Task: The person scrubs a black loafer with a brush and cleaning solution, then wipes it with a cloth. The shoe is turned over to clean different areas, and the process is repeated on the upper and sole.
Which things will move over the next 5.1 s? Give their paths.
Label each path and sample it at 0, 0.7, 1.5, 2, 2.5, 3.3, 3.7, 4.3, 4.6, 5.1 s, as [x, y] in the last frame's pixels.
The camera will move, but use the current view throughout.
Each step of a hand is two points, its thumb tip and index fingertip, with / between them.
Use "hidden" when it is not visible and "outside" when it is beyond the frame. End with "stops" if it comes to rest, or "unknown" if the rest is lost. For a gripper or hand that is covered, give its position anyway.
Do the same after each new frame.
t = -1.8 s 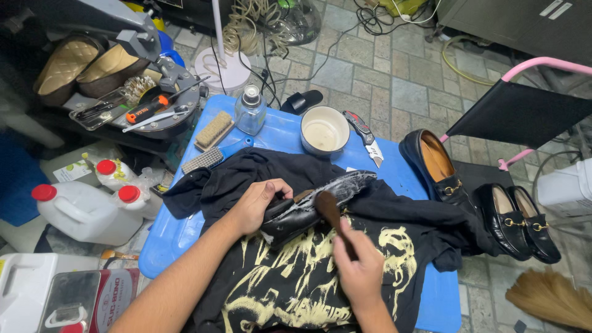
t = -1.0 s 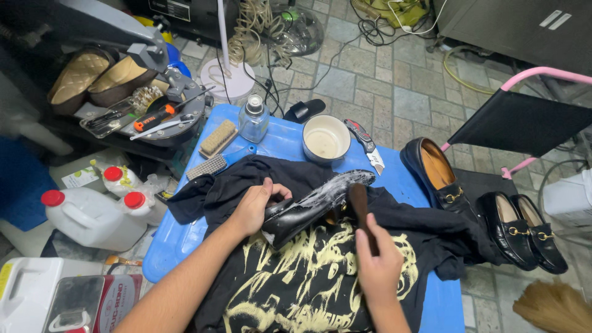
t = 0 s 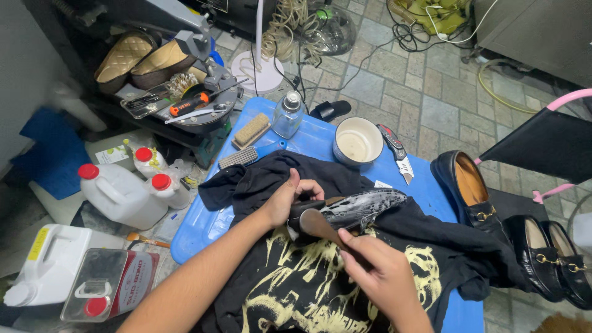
brown wooden-handled brush: [328, 233] [331, 222] [337, 223] [317, 224] [332, 233] [312, 251] [342, 236] [341, 253] [349, 246] [410, 182]
left hand: [291, 169]/[319, 203] [282, 170]/[317, 201] [281, 167]/[318, 201] [280, 171]/[317, 203] [278, 171]/[321, 199] [284, 172]/[321, 203] [282, 170]/[320, 202] [289, 173]/[323, 205] [289, 173]/[324, 205] [292, 169]/[323, 201]
right hand: [343, 256]/[341, 232] [342, 248]/[344, 225] [346, 247]/[348, 225] [333, 248]/[334, 225] [350, 256]/[346, 232] [335, 275]/[320, 243] [357, 257]/[357, 234] [351, 272]/[355, 253] [356, 266]/[360, 249] [413, 206]/[422, 190]

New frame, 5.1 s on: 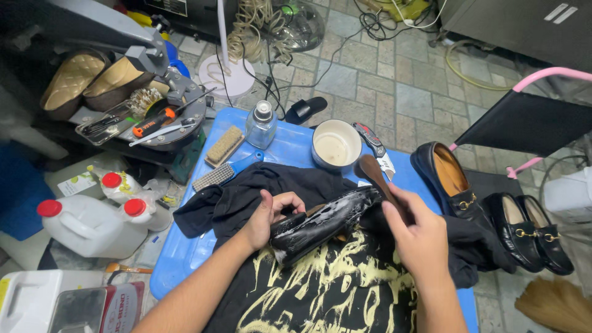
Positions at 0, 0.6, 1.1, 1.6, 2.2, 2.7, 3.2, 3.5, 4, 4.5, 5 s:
black leather loafer: [326, 222] [314, 224] [315, 227] [322, 221] [320, 219] [320, 218] [317, 219] [321, 219] [325, 219] [326, 216] [323, 226]
brown wooden-handled brush: [380, 183] [342, 145] [359, 157] [310, 264] [296, 280] [307, 270] [343, 242] [330, 244] [388, 204] [381, 212] [363, 223]
left hand: [261, 190]/[300, 215] [255, 195]/[293, 217] [254, 199]/[293, 222] [254, 195]/[296, 218] [253, 191]/[295, 216] [254, 189]/[296, 214] [251, 191]/[293, 217] [257, 188]/[294, 215] [260, 195]/[297, 216] [257, 192]/[299, 215] [265, 215]/[292, 221]
right hand: [387, 207]/[393, 189] [349, 159]/[351, 147] [365, 179]/[372, 161] [320, 281]/[324, 263] [315, 294]/[312, 274] [322, 285]/[323, 266] [348, 261]/[353, 241] [342, 262]/[344, 246] [380, 227]/[383, 217] [374, 229]/[378, 219] [365, 247]/[372, 224]

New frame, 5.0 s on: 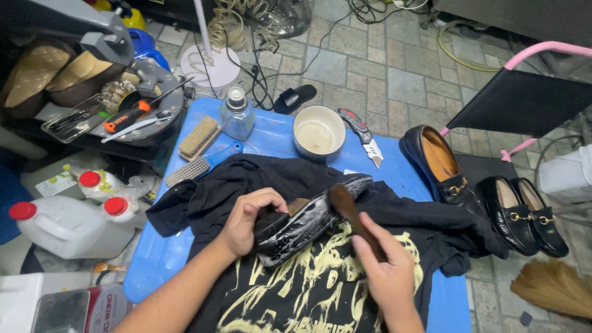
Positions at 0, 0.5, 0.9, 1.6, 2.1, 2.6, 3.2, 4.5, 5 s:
black leather loafer: [310, 219] [311, 223] [309, 209] [310, 212] [311, 213] [311, 214] [309, 207] [313, 216] [309, 221]
brown wooden-handled brush: [353, 216] [279, 271] [285, 252] [279, 234] [289, 244] [320, 240] [372, 200] [296, 235] [351, 221]
left hand: [245, 208]/[278, 213] [239, 198]/[285, 216] [233, 181]/[285, 206] [230, 184]/[282, 208] [234, 187]/[284, 210] [226, 183]/[283, 207] [226, 174]/[284, 201] [236, 185]/[286, 208] [236, 185]/[284, 210]
right hand: [355, 242]/[363, 218] [311, 286]/[307, 260] [311, 272]/[310, 248] [307, 252]/[305, 225] [307, 266]/[308, 238] [329, 263]/[332, 239] [359, 224]/[366, 213] [319, 258]/[320, 230] [363, 240]/[368, 215]

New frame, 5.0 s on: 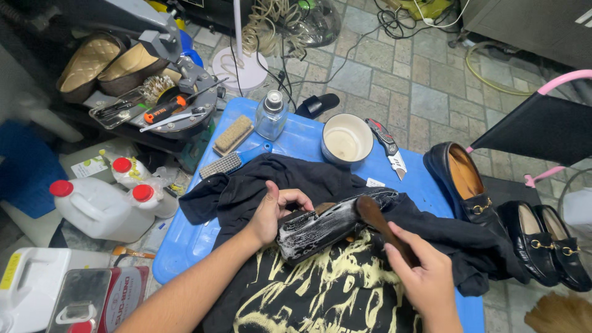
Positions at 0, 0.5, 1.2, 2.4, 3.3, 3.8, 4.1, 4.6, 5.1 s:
black leather loafer: [333, 223] [332, 219] [331, 217] [339, 226] [332, 222] [333, 226] [330, 227] [325, 234] [332, 224]
brown wooden-handled brush: [381, 226] [372, 240] [352, 249] [412, 210] [393, 190] stops
left hand: [267, 182]/[308, 211] [266, 179]/[307, 210] [264, 175]/[308, 206] [263, 198]/[305, 218] [269, 188]/[303, 215] [272, 194]/[303, 218] [272, 194]/[304, 217] [280, 203]/[304, 217] [276, 200]/[304, 218]
right hand: [387, 246]/[393, 222] [375, 262]/[384, 240] [357, 269]/[361, 247] [423, 221]/[424, 216] [572, 300]/[573, 313] [418, 229]/[421, 210] [379, 214]/[395, 185] [349, 230]/[350, 199] [415, 198]/[406, 177]

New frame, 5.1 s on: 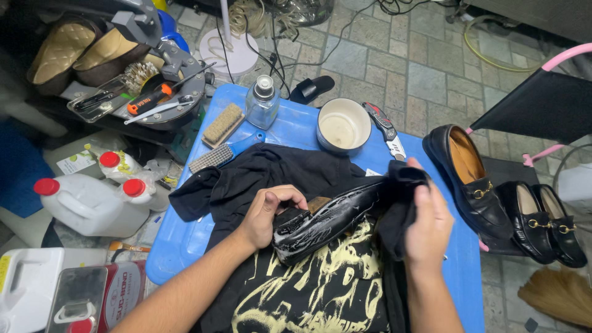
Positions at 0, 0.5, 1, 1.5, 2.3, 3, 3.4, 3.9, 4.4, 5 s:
black leather loafer: [328, 217] [305, 231] [303, 227] [291, 225] [303, 212] [306, 212] [306, 215] [304, 224] [302, 230] [314, 220]
left hand: [268, 196]/[299, 211] [271, 204]/[299, 212] [261, 203]/[293, 210] [255, 204]/[287, 208] [256, 193]/[288, 206] [258, 196]/[286, 208] [265, 199]/[288, 212] [269, 204]/[291, 212] [286, 208]/[292, 214] [273, 283]/[296, 211]
right hand: [414, 187]/[404, 165] [332, 231]/[326, 209] [352, 228]/[341, 210] [313, 232]/[303, 206] [312, 240]/[298, 224] [324, 228]/[316, 215] [313, 236]/[308, 221] [325, 216]/[323, 201] [329, 221]/[324, 206] [357, 196]/[356, 176]

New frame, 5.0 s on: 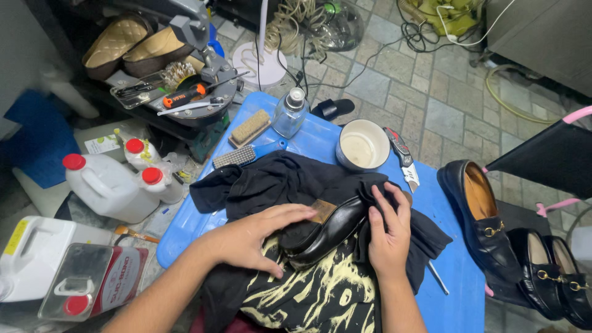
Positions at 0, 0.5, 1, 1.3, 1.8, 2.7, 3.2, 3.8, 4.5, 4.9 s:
black leather loafer: [331, 227] [375, 229] [402, 223] [418, 232] [418, 233] [416, 225] [416, 226] [396, 229] [354, 230] [338, 232]
black T-shirt with yellow print: [313, 259] [315, 258] [310, 245] [318, 248] [321, 242] [322, 244] [320, 247] [324, 256] [316, 257] [315, 255]
left hand: [283, 281]/[315, 215] [343, 286]/[379, 242] [399, 294]/[422, 249] [417, 298]/[435, 253] [403, 296]/[427, 262] [399, 281]/[426, 248] [391, 282]/[423, 254] [354, 294]/[382, 248] [294, 265]/[329, 211] [295, 267]/[329, 215]
right hand: [373, 211]/[374, 191] [422, 259]/[425, 237] [401, 312]/[405, 306] [422, 306]/[453, 290] [447, 284]/[455, 285] [417, 284]/[430, 278] [422, 274]/[430, 271] [369, 292]/[377, 283] [396, 246]/[407, 236] [342, 238]/[347, 230]

